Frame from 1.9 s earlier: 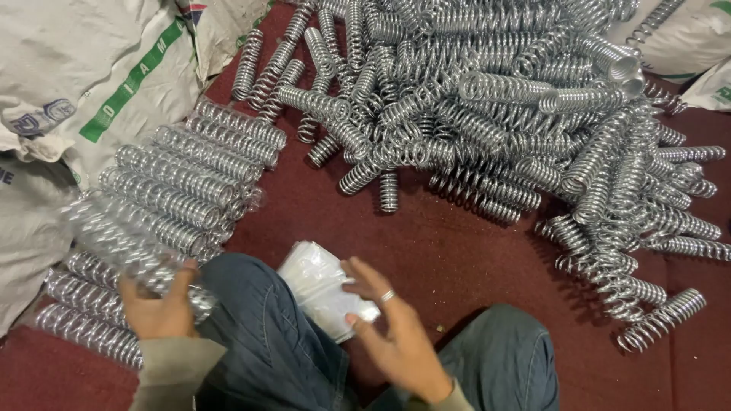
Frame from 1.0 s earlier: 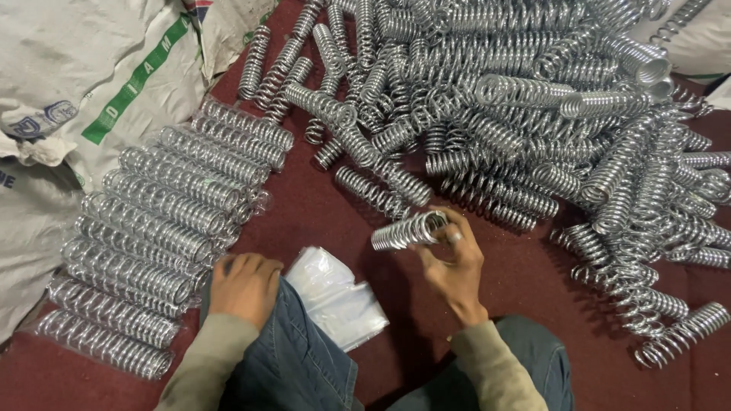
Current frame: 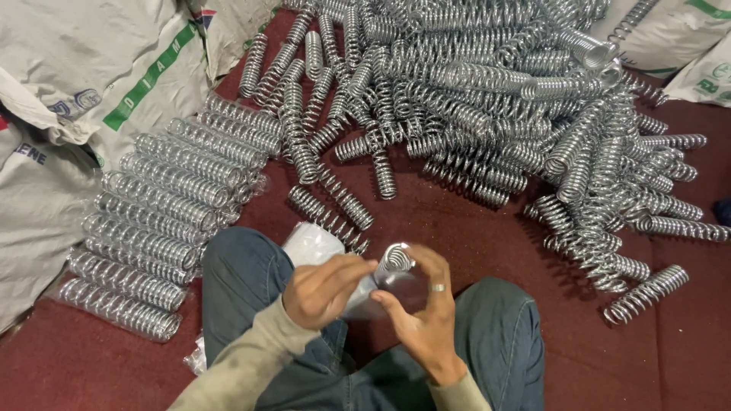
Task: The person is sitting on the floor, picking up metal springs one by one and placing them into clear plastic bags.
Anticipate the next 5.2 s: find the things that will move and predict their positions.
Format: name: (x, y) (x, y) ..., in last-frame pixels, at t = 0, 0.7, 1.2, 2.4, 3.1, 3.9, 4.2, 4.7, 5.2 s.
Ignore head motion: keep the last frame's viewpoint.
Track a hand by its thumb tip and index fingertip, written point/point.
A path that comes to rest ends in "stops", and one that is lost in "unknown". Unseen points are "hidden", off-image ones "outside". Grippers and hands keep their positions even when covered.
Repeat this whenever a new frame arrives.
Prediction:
silver coil spring: (393, 264) (400, 273) (402, 274) (419, 279) (425, 354) (183, 170) (179, 176) stops
silver coil spring: (328, 219) (328, 219) (328, 219) (328, 219) (328, 219) (333, 222) (364, 239) (394, 267) (399, 267)
clear plastic bag: (365, 291) (380, 355) (411, 297) (422, 281) (426, 354) (183, 170) (179, 176) stops
left hand: (355, 276)/(372, 264) (365, 295)/(376, 329) (393, 258)/(398, 260) (421, 331)/(403, 280) (443, 355)/(440, 328) (243, 194)/(234, 178) (307, 246)/(298, 235) (311, 255)/(314, 257) (319, 261)/(322, 261)
right hand: (375, 292)/(408, 251) (399, 323)/(404, 334) (417, 257)/(410, 268) (420, 320)/(418, 289) (427, 352)/(424, 315) (365, 269)/(354, 253) (359, 249)/(368, 221) (381, 253)/(397, 237) (389, 274)/(419, 246)

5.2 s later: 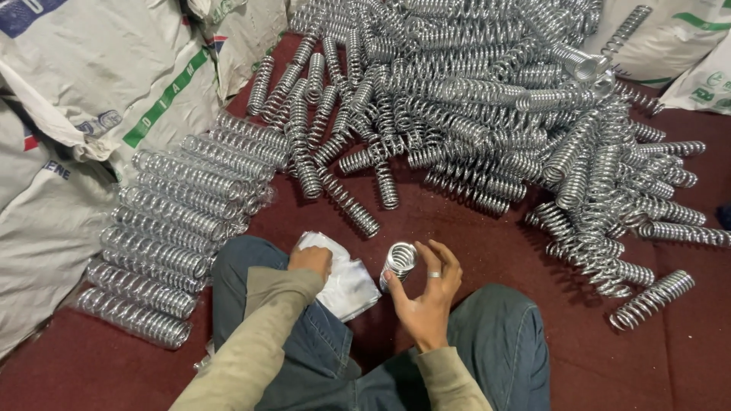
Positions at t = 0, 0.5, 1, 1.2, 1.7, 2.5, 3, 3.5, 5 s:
silver coil spring: (397, 265) (404, 277) (404, 277) (404, 277) (406, 281) (406, 273) (398, 314) (404, 353) (219, 168)
silver coil spring: (351, 204) (351, 204) (351, 204) (351, 204) (351, 204) (351, 204) (351, 204) (351, 204) (393, 254)
clear plastic bag: (333, 272) (391, 311) (409, 359) (374, 362) (403, 306) (409, 262) (397, 313) (403, 352) (219, 168)
left hand: (323, 267)/(326, 268) (398, 308)/(388, 268) (396, 331)/(394, 334) (364, 294)/(373, 328) (397, 272)/(397, 282) (400, 306)/(394, 278) (417, 322)/(421, 287) (427, 373)/(425, 347) (344, 290)/(331, 270)
right hand: (388, 272)/(417, 245) (409, 291)/(408, 292) (434, 324)/(435, 329) (402, 333)/(400, 331) (417, 275)/(415, 275) (403, 314)/(402, 290) (407, 304)/(401, 303) (419, 353)/(406, 310) (392, 278)/(393, 271)

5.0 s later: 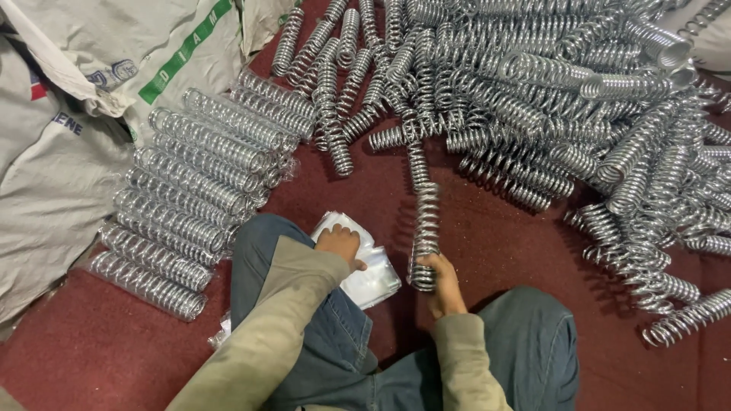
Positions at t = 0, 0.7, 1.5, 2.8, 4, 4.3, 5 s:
silver coil spring: (425, 236) (448, 275) (450, 278) (440, 274) (453, 281) (475, 267) (442, 310)
clear plastic bag: (356, 253) (421, 260) (464, 357) (440, 308) (471, 281) (489, 267) (449, 307)
left hand: (363, 265)/(351, 243) (395, 228)/(404, 223) (446, 335)/(446, 327) (417, 262)/(418, 265) (435, 326)/(428, 280) (449, 266)/(450, 263) (472, 338)/(477, 334)
right hand: (418, 260)/(418, 252) (422, 273)/(463, 229) (445, 318)/(453, 330) (447, 264)/(442, 273) (455, 292)/(448, 285) (483, 275)/(494, 254) (484, 337)/(472, 270)

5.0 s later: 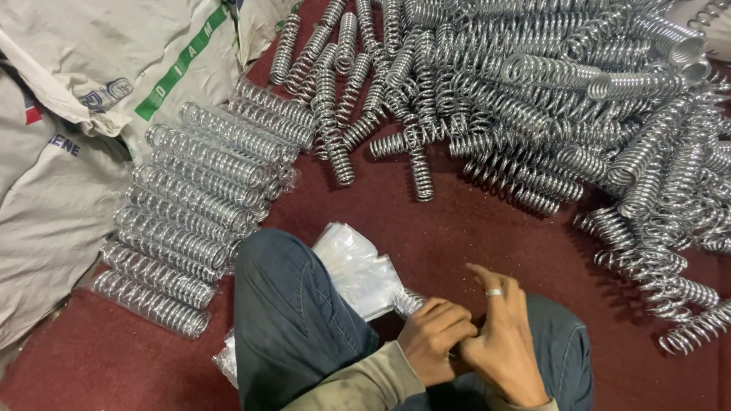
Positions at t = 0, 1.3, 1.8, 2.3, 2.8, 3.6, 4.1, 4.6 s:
silver coil spring: (425, 314) (218, 126) stops
silver coil spring: (324, 100) (324, 100) (392, 194) (450, 263) (519, 284) (439, 261) (446, 289) (444, 293)
silver coil spring: (336, 153) (327, 140) (378, 250) (405, 303) (453, 219) stops
clear plastic bag: (425, 314) (218, 126) stops
clear plastic bag: hidden hidden hidden hidden hidden (368, 214) (409, 291) (415, 379)
left hand: (468, 340)/(472, 336) (335, 155)/(334, 166) (389, 301)/(393, 289) (388, 362)/(401, 350) (393, 239)/(395, 207) (364, 212)/(353, 215) (415, 303)/(396, 277) (449, 338)/(449, 321)
right hand: (480, 337)/(466, 269) (442, 337)/(445, 312) (403, 246)/(401, 240) (447, 277)/(438, 292) (488, 325)/(512, 319) (423, 265)/(446, 242) (438, 328)/(452, 279) (454, 324)/(454, 321)

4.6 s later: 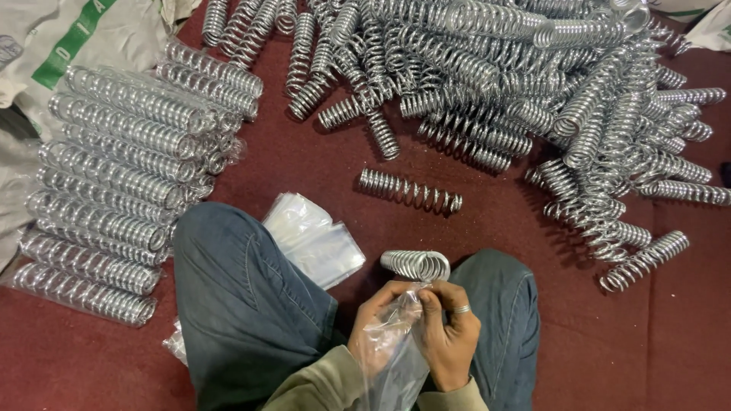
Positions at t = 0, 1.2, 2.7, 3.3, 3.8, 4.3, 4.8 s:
silver coil spring: (415, 265) (411, 252) (408, 262) (412, 266) (402, 272) (404, 301) (194, 173)
clear plastic bag: (391, 352) (404, 294) (439, 239) (422, 269) (401, 276) (402, 302) (181, 174)
left hand: (422, 308)/(421, 292) (390, 235)/(389, 246) (379, 264)/(382, 272) (400, 285)/(398, 247) (414, 338)/(393, 267) (456, 323)/(456, 317) (273, 222)/(278, 206)
right hand: (426, 294)/(426, 291) (413, 246)/(419, 244) (473, 256)/(467, 263) (413, 283)/(416, 259) (423, 294)/(414, 279) (458, 315)/(446, 278) (435, 285)/(439, 271)

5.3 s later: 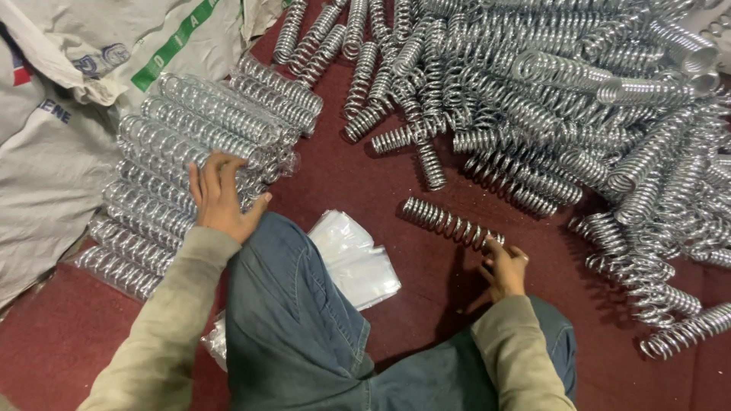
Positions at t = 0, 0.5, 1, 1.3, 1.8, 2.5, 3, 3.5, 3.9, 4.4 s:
silver coil spring: (185, 154) (164, 148) stops
silver coil spring: (453, 225) (426, 237) (421, 243) (420, 251) (420, 251) (420, 251) (420, 251) (427, 259) (431, 254) (431, 252)
clear plastic bag: (185, 154) (164, 148) stops
clear plastic bag: hidden hidden hidden (342, 230) (369, 316) (402, 375) (397, 322) (419, 270) (430, 255) (429, 261)
left hand: (269, 195)/(244, 165) (354, 254)/(345, 240) (348, 188)/(352, 182) (332, 224)/(333, 221) (362, 310)/(366, 303) (404, 338)/(398, 336) (418, 249)/(419, 256) (400, 249)/(399, 255) (416, 283)/(407, 248) (438, 315)/(421, 253)
right hand: (485, 237)/(511, 250) (431, 243)/(448, 247) (417, 239)/(451, 219) (423, 264)/(445, 251) (390, 319)/(403, 279) (426, 330)/(426, 341) (448, 260)/(449, 261) (426, 262)/(431, 249) (423, 273)/(433, 249) (443, 281)/(438, 263)

